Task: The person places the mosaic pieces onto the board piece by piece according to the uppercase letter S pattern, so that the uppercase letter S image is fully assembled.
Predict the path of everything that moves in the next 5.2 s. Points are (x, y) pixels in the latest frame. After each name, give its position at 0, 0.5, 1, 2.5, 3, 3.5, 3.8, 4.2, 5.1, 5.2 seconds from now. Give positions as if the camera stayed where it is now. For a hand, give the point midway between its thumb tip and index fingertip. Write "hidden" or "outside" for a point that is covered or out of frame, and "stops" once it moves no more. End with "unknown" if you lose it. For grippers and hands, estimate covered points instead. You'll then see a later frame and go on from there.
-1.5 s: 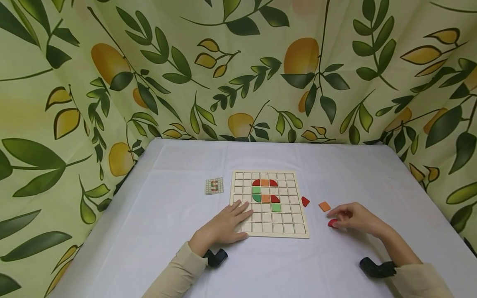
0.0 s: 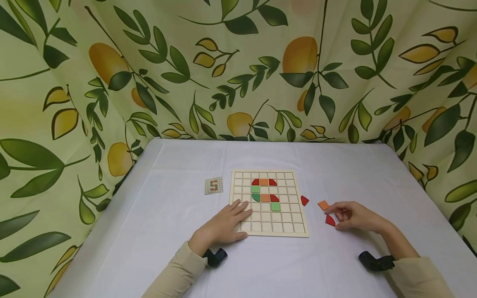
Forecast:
red quarter-circle mosaic piece: (330, 220) (328, 223) (327, 223) (315, 216) (308, 215) (300, 214) (296, 214) (291, 214) (282, 216) (281, 216)
right hand: (334, 223) (333, 226) (332, 226) (320, 219) (313, 218) (306, 217) (301, 217) (296, 217) (287, 219) (287, 219)

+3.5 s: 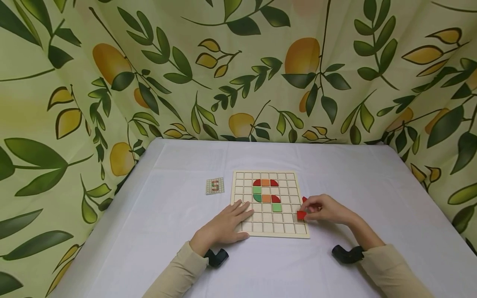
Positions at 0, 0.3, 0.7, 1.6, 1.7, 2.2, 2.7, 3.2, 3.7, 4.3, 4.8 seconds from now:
red quarter-circle mosaic piece: (301, 215) (297, 215) (292, 215) (284, 216) (283, 216) (280, 217) stops
right hand: (307, 218) (303, 218) (297, 218) (289, 219) (288, 220) (285, 220) (284, 220) (282, 220) (283, 220) (292, 219) (303, 219)

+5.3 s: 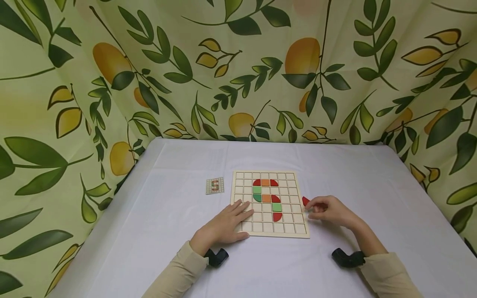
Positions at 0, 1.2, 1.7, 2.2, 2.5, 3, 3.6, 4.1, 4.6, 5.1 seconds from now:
orange square mosaic piece: hidden (325, 207) (325, 206) (325, 207) (325, 206) (323, 206) (316, 208) (309, 210) (300, 211) (292, 212)
right hand: (311, 216) (326, 211) (328, 210) (331, 210) (331, 210) (328, 210) (320, 211) (313, 214) (306, 216) (295, 216)

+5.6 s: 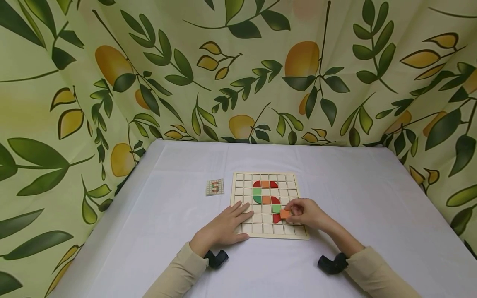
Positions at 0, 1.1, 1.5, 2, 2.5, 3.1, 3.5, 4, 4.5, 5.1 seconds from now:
orange square mosaic piece: (285, 214) (269, 218) stops
right hand: (289, 218) (272, 222) (270, 222) (271, 222) (271, 222) (274, 219) (283, 218) (292, 215) (302, 209) (310, 206)

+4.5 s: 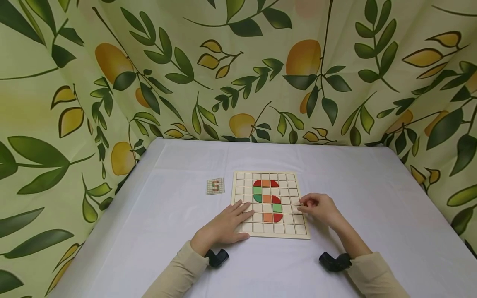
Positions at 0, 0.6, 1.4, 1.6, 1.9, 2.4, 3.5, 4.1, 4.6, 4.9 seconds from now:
red quarter-circle mosaic piece: (307, 203) (306, 202) (307, 202) (308, 202) (307, 202) (308, 201) (295, 205) (287, 210) (278, 212) (275, 213)
right hand: (302, 208) (311, 206) (312, 206) (314, 206) (315, 207) (315, 207) (302, 209) (293, 214) (284, 216) (281, 217)

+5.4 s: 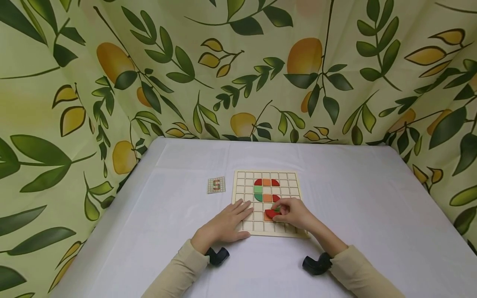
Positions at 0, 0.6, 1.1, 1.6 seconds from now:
red quarter-circle mosaic piece: (270, 214) (263, 214) (260, 215) hidden
right hand: (275, 218) (269, 219) (265, 219) unknown

